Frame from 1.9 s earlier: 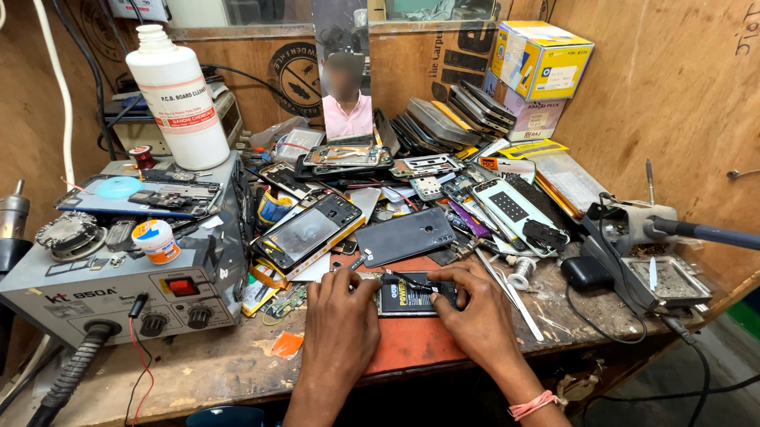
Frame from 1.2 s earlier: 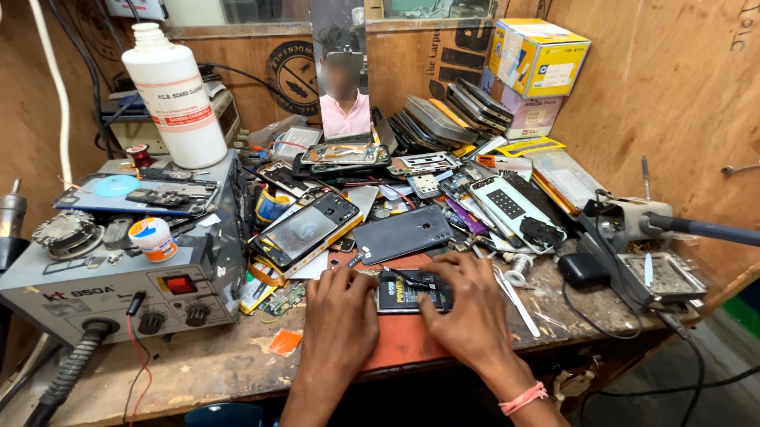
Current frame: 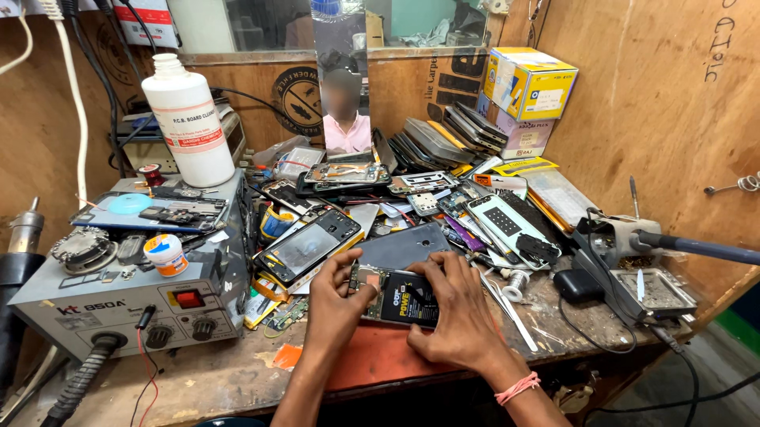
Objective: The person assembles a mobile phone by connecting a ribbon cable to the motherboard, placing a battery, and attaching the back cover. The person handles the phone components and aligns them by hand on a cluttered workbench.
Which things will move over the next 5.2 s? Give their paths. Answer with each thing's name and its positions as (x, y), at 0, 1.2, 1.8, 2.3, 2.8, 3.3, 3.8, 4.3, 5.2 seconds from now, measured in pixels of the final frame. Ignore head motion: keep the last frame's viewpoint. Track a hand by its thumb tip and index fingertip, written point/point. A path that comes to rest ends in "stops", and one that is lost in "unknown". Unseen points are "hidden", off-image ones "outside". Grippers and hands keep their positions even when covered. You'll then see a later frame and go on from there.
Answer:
left hand: (374, 287)/(363, 254) (382, 290)/(377, 267) (386, 294)/(378, 269) (394, 296)/(386, 269) (394, 298)/(385, 270) stops
right hand: (415, 328)/(414, 270) (414, 296)/(422, 272) (415, 297)/(424, 273) (403, 289)/(438, 280) (403, 291)/(439, 280) (406, 292)/(437, 280) (405, 297)/(436, 279) stops

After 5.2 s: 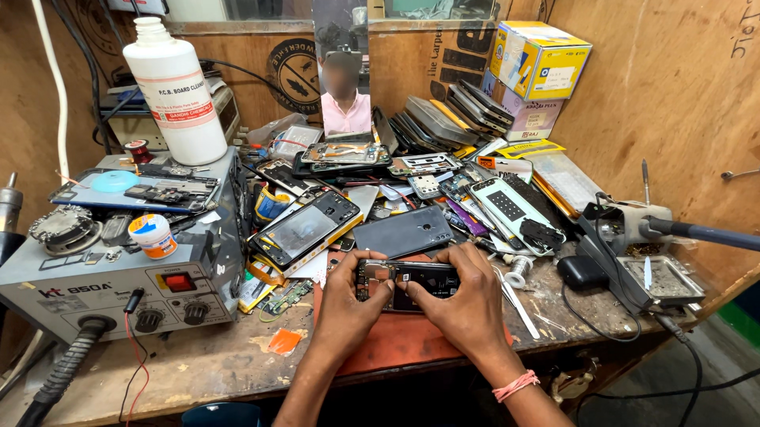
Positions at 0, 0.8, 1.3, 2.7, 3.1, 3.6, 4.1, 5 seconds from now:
open smartphone with black battery: (407, 287) (408, 287) (408, 287) (416, 243) stops
left hand: (390, 283)/(384, 261) (391, 284)/(384, 259) (388, 282)/(381, 263) (410, 241)/(406, 226) stops
right hand: (408, 285)/(438, 267) (410, 284)/(438, 267) (407, 286)/(438, 266) (435, 236)/(426, 225) (425, 233)/(422, 219) stops

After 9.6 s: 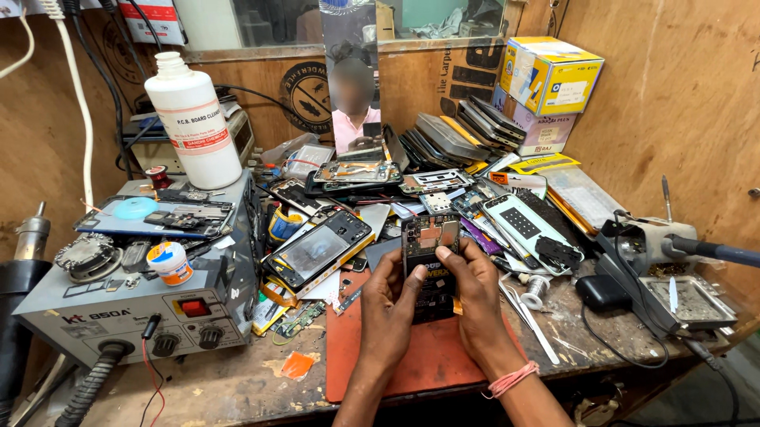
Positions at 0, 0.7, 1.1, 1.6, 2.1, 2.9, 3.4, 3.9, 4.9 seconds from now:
open smartphone with black battery: (430, 268) (429, 267) (430, 268) (429, 267) (430, 268) (426, 268) (419, 265) (413, 267) (425, 271)
left hand: (423, 268)/(422, 251) (421, 267)/(421, 250) (422, 268)/(422, 250) (420, 270)/(421, 258) (413, 275)/(418, 262) (411, 272)/(414, 256) (406, 272)/(409, 257) (400, 272)/(404, 256) (430, 286)/(413, 257)
right hand: (444, 252)/(434, 243) (446, 255)/(434, 240) (443, 253)/(434, 243) (446, 256)/(436, 244) (453, 256)/(439, 247) (456, 275)/(438, 245) (437, 296)/(427, 247) (418, 303)/(417, 251) (448, 253)/(434, 252)

